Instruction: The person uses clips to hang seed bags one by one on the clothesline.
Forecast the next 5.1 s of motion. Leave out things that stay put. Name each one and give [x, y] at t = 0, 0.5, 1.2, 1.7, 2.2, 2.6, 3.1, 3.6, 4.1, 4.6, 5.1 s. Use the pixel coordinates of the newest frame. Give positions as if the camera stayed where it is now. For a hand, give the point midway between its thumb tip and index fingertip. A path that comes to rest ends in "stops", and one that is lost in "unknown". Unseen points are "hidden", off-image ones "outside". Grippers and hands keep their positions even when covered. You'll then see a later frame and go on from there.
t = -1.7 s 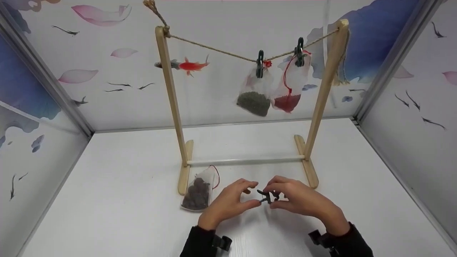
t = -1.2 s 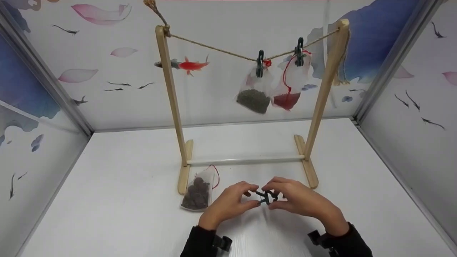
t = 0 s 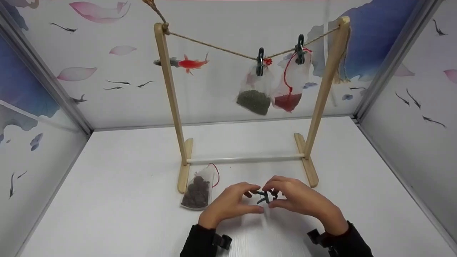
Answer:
dark green plastic clip: [267, 196] [268, 194] [266, 191] [265, 189] [262, 187] [259, 186] [245, 177] [213, 168] [199, 168] stops
left hand: [266, 198] [265, 195] [264, 192] [261, 190] [257, 185] [255, 184] [240, 177] [211, 170] [197, 169] stops
right hand: [269, 199] [269, 198] [268, 196] [267, 193] [267, 192] [267, 193] [263, 185] [253, 179] [228, 173] [218, 176] [213, 185]

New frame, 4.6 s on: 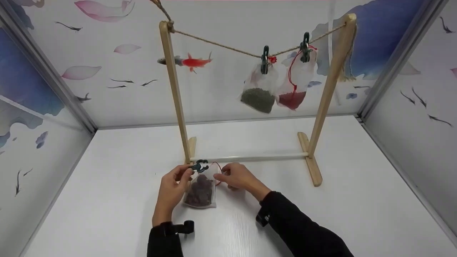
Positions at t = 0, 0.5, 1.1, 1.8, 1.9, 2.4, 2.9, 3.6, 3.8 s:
dark green plastic clip: [199, 166] [199, 167] [199, 167] [197, 163] [196, 162] [200, 149] [202, 112] [197, 54] [199, 45]
mesh bag of dark brown seeds: [201, 188] [201, 189] [202, 188] [209, 175] [211, 169] [223, 149] [231, 120] [223, 83] [226, 81]
left hand: [197, 169] [197, 169] [197, 169] [195, 166] [194, 165] [196, 152] [198, 115] [191, 58] [192, 49]
right hand: [221, 174] [217, 183] [217, 180] [216, 164] [218, 161] [228, 138] [235, 108] [226, 68] [231, 64]

